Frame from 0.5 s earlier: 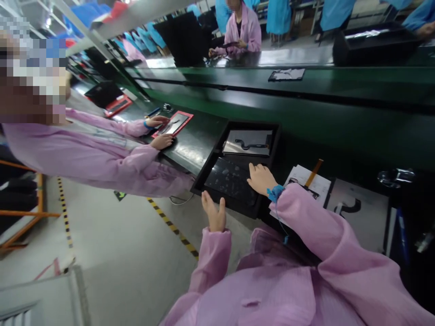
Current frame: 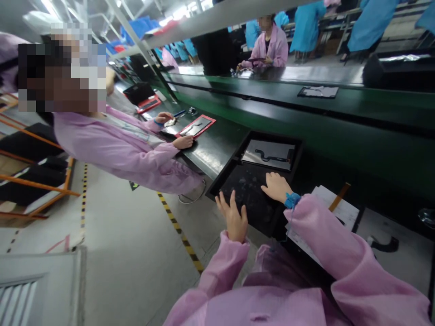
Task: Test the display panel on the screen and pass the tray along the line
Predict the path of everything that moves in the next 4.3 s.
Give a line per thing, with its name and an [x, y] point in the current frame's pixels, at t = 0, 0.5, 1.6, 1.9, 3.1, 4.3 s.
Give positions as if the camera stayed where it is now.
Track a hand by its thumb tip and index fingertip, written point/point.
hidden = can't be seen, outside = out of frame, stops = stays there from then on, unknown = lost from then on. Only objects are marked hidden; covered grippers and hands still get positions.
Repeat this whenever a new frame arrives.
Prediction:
left hand: [241, 202]/[234, 190] [238, 180]/[233, 170] [258, 133]/[254, 131] [255, 136]/[253, 132] [255, 132]/[253, 131] [251, 132]/[240, 118]
right hand: [263, 184]/[267, 178] [263, 181]/[262, 179] [265, 175]/[266, 177] stops

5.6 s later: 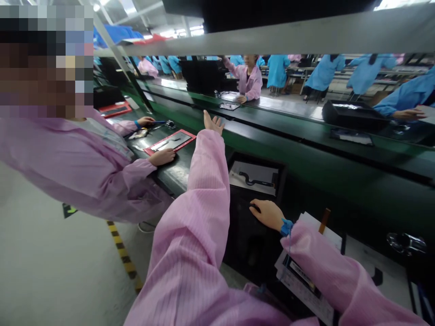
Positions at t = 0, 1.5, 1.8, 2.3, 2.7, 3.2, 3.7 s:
left hand: [207, 110]/[207, 114] [237, 128]/[233, 131] [245, 124]/[242, 129] [247, 128]/[244, 130] [264, 133]/[261, 130] unknown

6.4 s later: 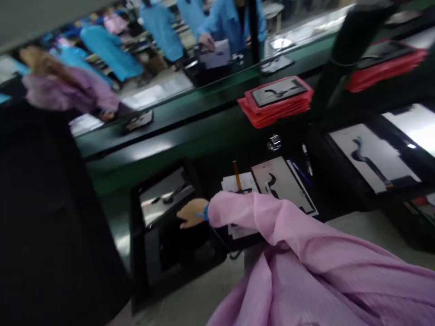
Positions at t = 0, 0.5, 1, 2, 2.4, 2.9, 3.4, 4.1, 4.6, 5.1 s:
empty black foam tray: hidden outside [100, 274] [184, 212] [180, 204] stops
right hand: [181, 227]/[186, 219] [192, 228]/[199, 223] [211, 230]/[237, 209] [300, 203]/[300, 194] [283, 265]/[272, 271] [298, 284]/[288, 287] [296, 289]/[287, 296] [301, 291]/[294, 289] [273, 255]/[268, 255] [271, 250]/[268, 253]

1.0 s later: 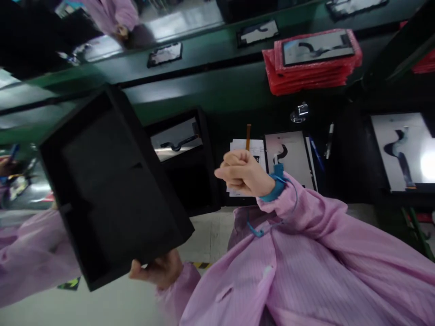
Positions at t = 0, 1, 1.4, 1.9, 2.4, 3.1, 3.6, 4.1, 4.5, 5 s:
empty black foam tray: [112, 186] [189, 160] [187, 152] stops
left hand: [166, 250]/[140, 224] [194, 207]/[199, 200] [220, 226]/[226, 237] [252, 227]/[254, 221] [250, 219]/[257, 213] [256, 218]/[260, 209] [252, 215]/[258, 213] [252, 211]/[254, 204] stops
right hand: [213, 171]/[242, 164] [304, 182]/[306, 174] [269, 227]/[258, 228] [278, 242]/[268, 242] [274, 246]/[264, 249] [278, 248]/[272, 245] [261, 219]/[256, 218] [260, 215]/[257, 217] stops

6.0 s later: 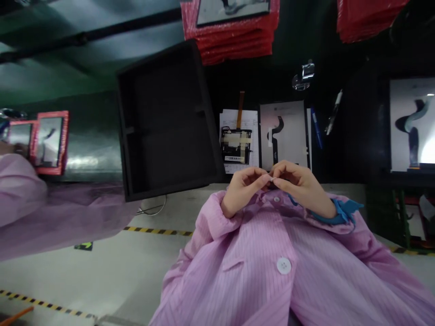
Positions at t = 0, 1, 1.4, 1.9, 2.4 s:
small white sticker strip: [271, 175] [281, 145] [285, 127] [283, 121] [283, 122]
left hand: [274, 175]/[269, 181] [278, 147]/[278, 148] [285, 141]/[281, 130] [281, 117]/[278, 128] [281, 119]/[279, 127]
right hand: [273, 179]/[274, 181] [282, 143]/[285, 149] [288, 123]/[292, 126] [283, 119]/[286, 124] [284, 120]/[285, 123]

